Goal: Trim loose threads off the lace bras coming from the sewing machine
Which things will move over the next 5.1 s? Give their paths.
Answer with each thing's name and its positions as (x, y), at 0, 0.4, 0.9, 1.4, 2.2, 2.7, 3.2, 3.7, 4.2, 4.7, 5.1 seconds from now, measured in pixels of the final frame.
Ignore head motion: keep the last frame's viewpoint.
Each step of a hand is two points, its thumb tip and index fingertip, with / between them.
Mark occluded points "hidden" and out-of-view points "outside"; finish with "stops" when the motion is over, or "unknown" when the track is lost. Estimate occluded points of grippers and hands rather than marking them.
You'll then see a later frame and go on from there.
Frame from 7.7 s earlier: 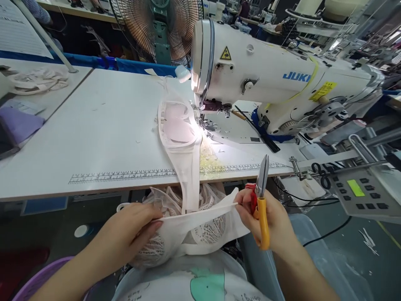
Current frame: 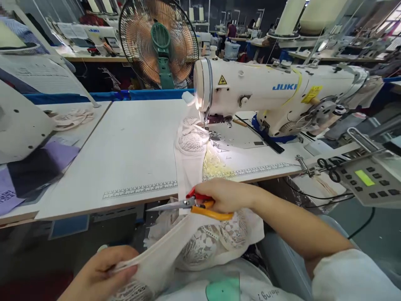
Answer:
scissors with orange and red handles: (194, 204) (181, 197) (178, 189) (175, 192) (207, 233) (197, 233) (203, 220) (208, 214) (254, 190) (221, 223) (229, 227)
pale pink lace bra: (150, 269) (172, 235) (180, 227) (183, 227) (174, 237) (170, 239) (182, 240) (200, 244) (209, 235) (190, 248) (187, 245)
left hand: (139, 260)/(136, 277) (169, 225)/(175, 219) (182, 212)/(179, 214) (187, 209)/(181, 213) (166, 208)/(162, 221) (167, 211)/(162, 222) (168, 214)/(166, 225) (196, 223)/(198, 213) (188, 222)/(189, 230) (183, 228)/(188, 234) (163, 218)/(168, 217)
right hand: (204, 211)/(204, 206) (193, 205)/(197, 197) (191, 196)/(196, 188) (191, 197)/(195, 191) (203, 255)/(213, 248) (187, 252)/(204, 242) (194, 240)/(206, 233) (205, 223)/(209, 215) (253, 200)/(248, 190) (216, 232)/(218, 224) (223, 237)/(227, 232)

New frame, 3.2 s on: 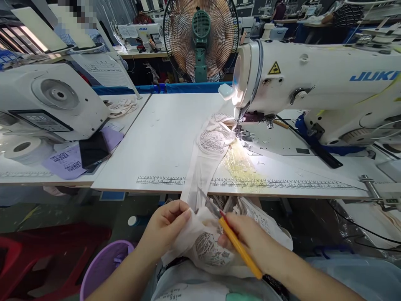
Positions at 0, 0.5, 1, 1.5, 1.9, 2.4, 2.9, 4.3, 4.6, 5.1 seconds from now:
scissors with orange and red handles: (226, 226) (236, 225) (294, 208) (246, 236) (256, 244) (289, 216) (286, 206) (279, 222) (262, 255) (283, 242)
pale pink lace bra: (202, 241) (219, 253) (230, 243) (208, 250) (205, 247) (246, 254) (239, 250) (229, 244) (219, 243) (214, 274)
left hand: (191, 211)/(188, 221) (220, 230)/(224, 220) (209, 224)/(209, 231) (204, 229)/(209, 237) (186, 214)/(191, 214) (243, 218)/(257, 190) (254, 218)/(239, 231) (238, 209)/(227, 220) (232, 212)/(228, 217) (165, 262)/(151, 261)
right hand: (214, 244)/(227, 241) (231, 235)/(238, 228) (290, 220)/(286, 206) (240, 243)/(243, 236) (248, 253)/(254, 249) (259, 222)/(263, 216) (259, 212)/(270, 209) (266, 239)/(274, 235) (253, 260)/(249, 245) unknown

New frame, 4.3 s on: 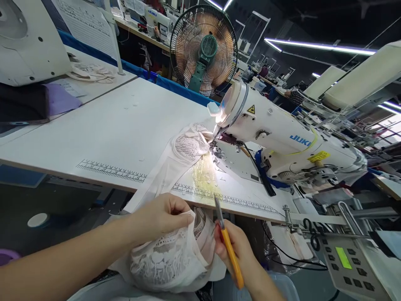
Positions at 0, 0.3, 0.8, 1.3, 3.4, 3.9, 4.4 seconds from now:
scissors with orange and red handles: (225, 236) (202, 268) (223, 256) (242, 245) (128, 276) (178, 216) (132, 239)
pale pink lace bra: (172, 258) (161, 259) outside (202, 263) stops
pale pink lace bra: (186, 150) (186, 150) (186, 150) (186, 150) (129, 229) (100, 271) (119, 278)
left hand: (194, 219)/(180, 229) (188, 220)/(182, 226) (89, 272)/(65, 272) (109, 175)/(111, 178) (102, 252)/(136, 238) (96, 242)/(72, 266) (120, 269)/(127, 269)
right hand: (211, 251)/(218, 249) (192, 275)/(194, 258) unknown

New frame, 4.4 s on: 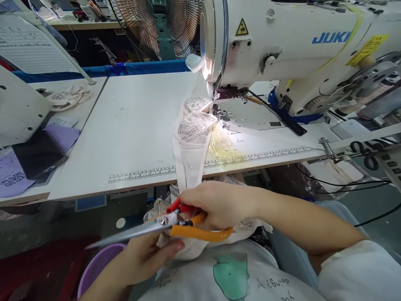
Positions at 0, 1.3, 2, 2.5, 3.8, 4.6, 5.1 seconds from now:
scissors with orange and red handles: (172, 222) (178, 187) (218, 210) (206, 215) (268, 177) (238, 207) (259, 207)
pale pink lace bra: (182, 247) (194, 224) (186, 224) (178, 225) (215, 220) (201, 228) (211, 233)
left hand: (178, 242)/(182, 241) (193, 209)/(181, 213) (181, 196)/(180, 204) (178, 197)/(174, 209) (192, 214)/(192, 221) (162, 211)/(166, 216) (204, 195)/(206, 167)
right hand: (198, 228)/(196, 219) (198, 196)/(204, 187) (219, 236)/(227, 222) (203, 240)/(220, 228) (266, 187)/(260, 177) (244, 217)/(250, 211) (241, 214)/(245, 208)

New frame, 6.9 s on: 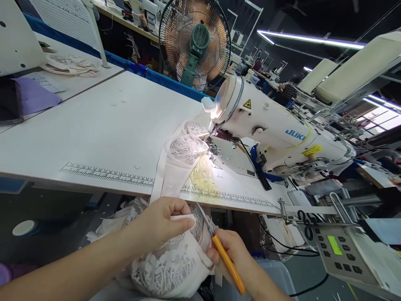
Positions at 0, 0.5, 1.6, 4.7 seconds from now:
scissors with orange and red handles: (217, 241) (199, 266) (243, 242) (138, 259)
pale pink lace bra: (172, 266) (158, 273) (149, 269) (149, 269)
pale pink lace bra: (184, 152) (184, 152) (181, 153) (110, 297)
left hand: (195, 221)/(183, 227) (184, 221)/(173, 227) (152, 155)/(156, 153) unknown
right hand: (206, 253)/(220, 256) (198, 272)/(194, 263) (236, 248)/(242, 250) (157, 263)/(160, 263)

